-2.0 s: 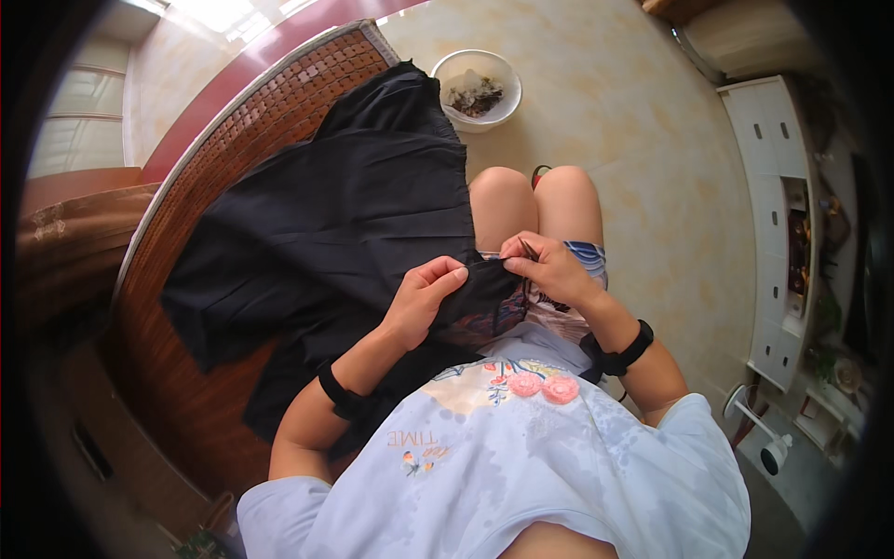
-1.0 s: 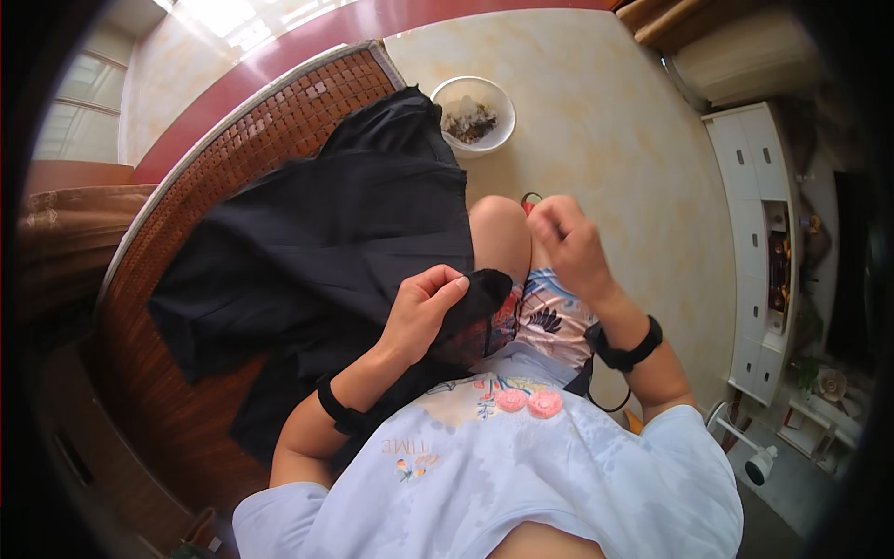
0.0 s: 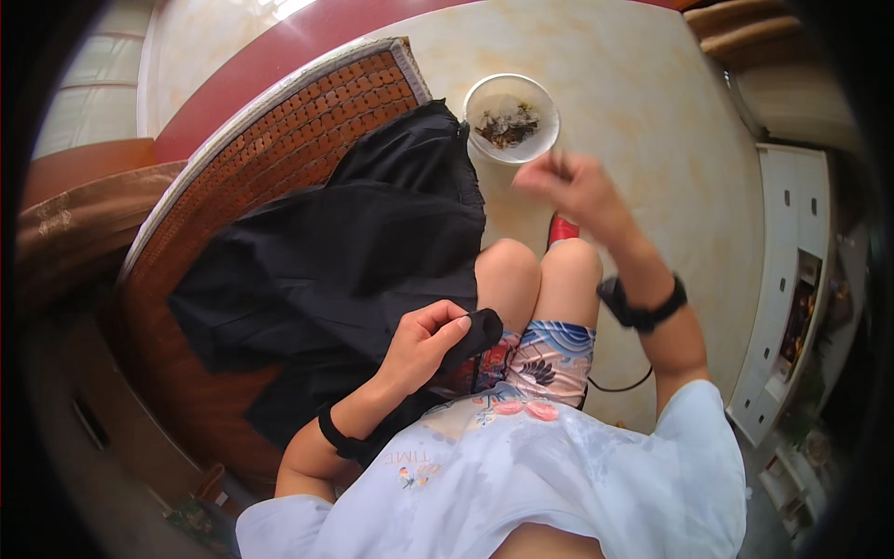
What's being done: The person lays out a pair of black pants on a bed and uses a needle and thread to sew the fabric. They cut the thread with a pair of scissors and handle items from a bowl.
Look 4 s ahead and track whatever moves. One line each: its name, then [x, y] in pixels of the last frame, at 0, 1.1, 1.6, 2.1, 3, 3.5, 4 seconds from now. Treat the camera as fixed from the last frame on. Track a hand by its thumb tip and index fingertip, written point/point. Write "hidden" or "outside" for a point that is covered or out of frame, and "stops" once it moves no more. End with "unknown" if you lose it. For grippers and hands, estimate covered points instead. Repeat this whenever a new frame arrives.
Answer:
black pants: [349, 268] [345, 334] stops
small thread scissors: [559, 170] [512, 388] [509, 378] [506, 358] [495, 377] [489, 387] [485, 382]
left hand: [466, 318]/[469, 326] [465, 357]/[472, 360] [464, 351]/[470, 358] [460, 359]/[468, 369] [465, 359]/[471, 364] [463, 358]/[465, 363] [460, 355]/[464, 362]
right hand: [523, 173]/[520, 178] [497, 386]/[489, 393] [488, 376]/[483, 380] [482, 363]/[485, 364] unknown

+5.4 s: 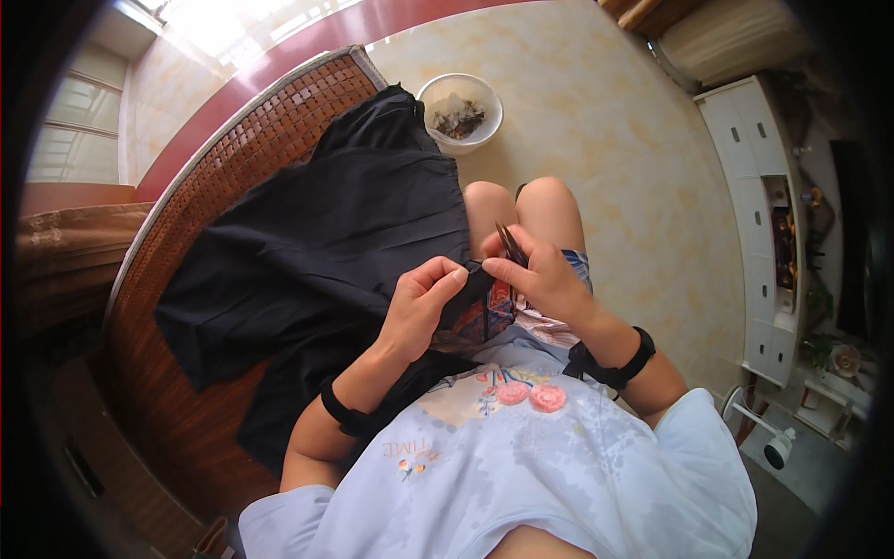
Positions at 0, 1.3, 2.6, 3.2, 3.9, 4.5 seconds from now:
small thread scissors: [513, 249] [483, 276] [504, 253] [508, 242] [483, 281] [478, 279]
right hand: [490, 258]/[491, 252] [480, 285]/[482, 306] [473, 276]/[474, 269] [495, 253]/[491, 260] [480, 293]/[493, 309] [479, 280]/[486, 289]

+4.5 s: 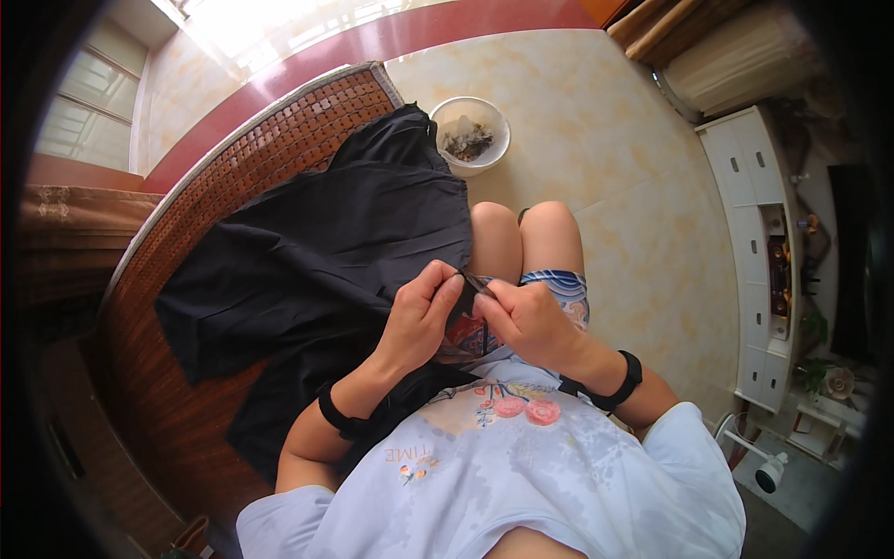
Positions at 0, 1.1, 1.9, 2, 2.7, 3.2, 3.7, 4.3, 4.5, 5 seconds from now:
small thread scissors: [483, 289] [500, 293] [485, 295] [486, 295] [486, 297] [489, 296] [523, 253] [512, 261] [514, 257] [524, 246]
left hand: [463, 283]/[460, 291] [453, 279]/[459, 288] [457, 282]/[459, 289] [456, 282]/[458, 288] [456, 283]/[457, 292] [458, 285]/[459, 291] [457, 293]/[456, 297] [456, 276]/[456, 293] [464, 279]/[462, 296] [452, 260]/[462, 277]
right hand: [485, 290]/[490, 300] [497, 298]/[491, 313] [479, 303]/[484, 328] [481, 303]/[483, 326] [480, 309]/[485, 332] [484, 305]/[487, 331] [501, 257]/[491, 249] [484, 272]/[485, 277] [485, 268]/[486, 274] [501, 243]/[495, 228]

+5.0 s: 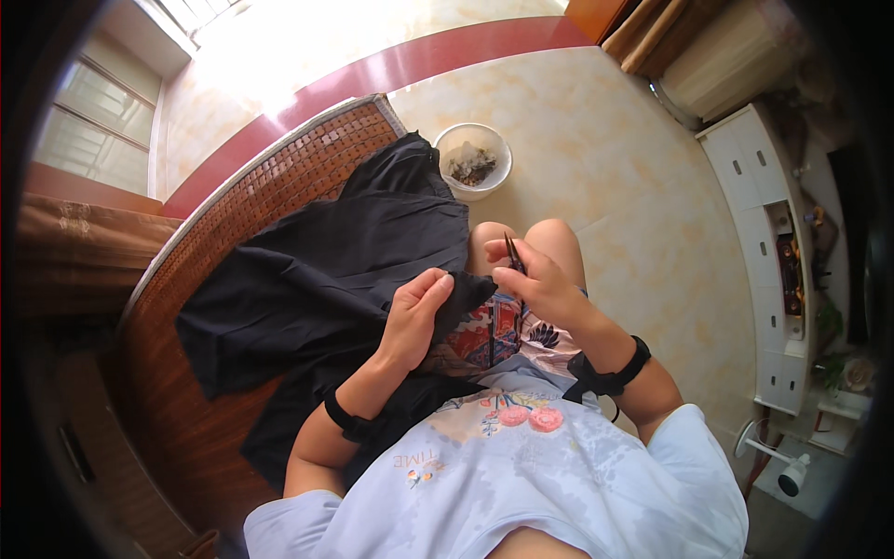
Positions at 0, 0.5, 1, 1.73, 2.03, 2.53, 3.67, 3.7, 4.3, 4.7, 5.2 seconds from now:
black pants: [341, 291] [337, 289] [334, 290] [310, 324] [329, 317] [330, 298] [331, 294] [331, 294] [328, 295] [329, 297] [335, 295]
small thread scissors: [515, 259] [484, 286] [481, 279] [492, 288] [513, 235] [486, 272] [465, 291] [465, 291] [461, 284] [465, 284] [470, 283]
left hand: [448, 274]/[458, 289] [448, 271]/[456, 283] [456, 275]/[462, 285] [465, 287]/[454, 291] [466, 299]/[466, 299] [445, 291]/[448, 297] [431, 274]/[440, 279] [430, 274]/[440, 279] [431, 270]/[437, 279] [450, 279]/[451, 294] [439, 303]/[440, 313]
right hand: [493, 257]/[488, 244] [485, 293]/[485, 309] [479, 285]/[483, 305] [482, 284]/[483, 304] [497, 238]/[493, 241] [461, 289]/[461, 288] [465, 301]/[471, 316] [465, 302]/[472, 316] [461, 293]/[465, 311] [464, 277]/[467, 296] [448, 303]/[445, 296]

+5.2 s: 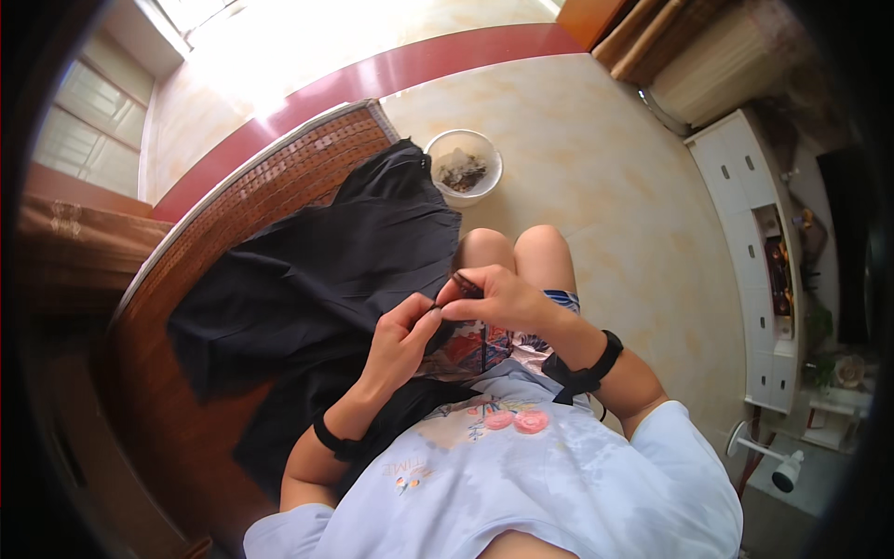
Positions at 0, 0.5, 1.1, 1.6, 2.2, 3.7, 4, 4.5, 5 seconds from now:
black pants: [332, 299] [331, 297] [327, 300] [327, 301] [323, 304] [320, 302] [320, 290] [327, 259] [328, 247]
small thread scissors: [468, 288] [490, 263] [460, 302] [495, 252] [479, 293] [470, 280] [485, 210] [476, 124] [450, 193]
left hand: [437, 308]/[438, 317] [429, 290]/[437, 303] [425, 288]/[432, 305] [438, 298]/[447, 305] [421, 289]/[436, 290] [450, 307]/[448, 302] [441, 265]/[443, 263] [422, 212]/[425, 214] [430, 213]/[428, 212]
right hand: [446, 308]/[443, 300] [468, 275]/[466, 262] [460, 312]/[469, 333] [475, 261]/[475, 259] [471, 295]/[466, 312] [444, 290]/[448, 281] [459, 218]/[465, 223] [459, 125]/[463, 143] [440, 198]/[449, 192]

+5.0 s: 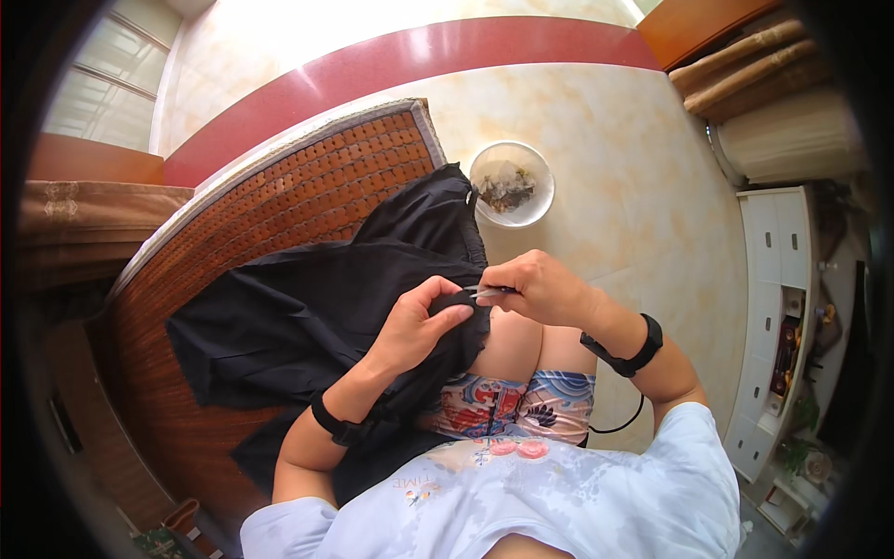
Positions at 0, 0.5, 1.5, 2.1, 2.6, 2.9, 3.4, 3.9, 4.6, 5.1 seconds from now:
black pants: [342, 328] [343, 328] hidden [350, 315] [349, 328] [346, 365] [338, 413] [355, 409] [349, 408] [347, 407]
small thread scissors: [494, 289] [604, 218] [545, 151] [550, 147] [528, 249] [504, 352] [540, 412] [523, 435] [507, 425] [539, 422]
left hand: [466, 306]/[465, 301] [429, 300]/[431, 295] unknown
right hand: [482, 295]/[494, 285] [570, 224]/[565, 239] [542, 161]/[528, 143] [541, 154]/[540, 151] [502, 268]/[493, 244] [469, 381]/[468, 354] [506, 416]/[513, 413] [520, 446]/[519, 447] [506, 437]/[500, 439] [532, 427]/[521, 433]

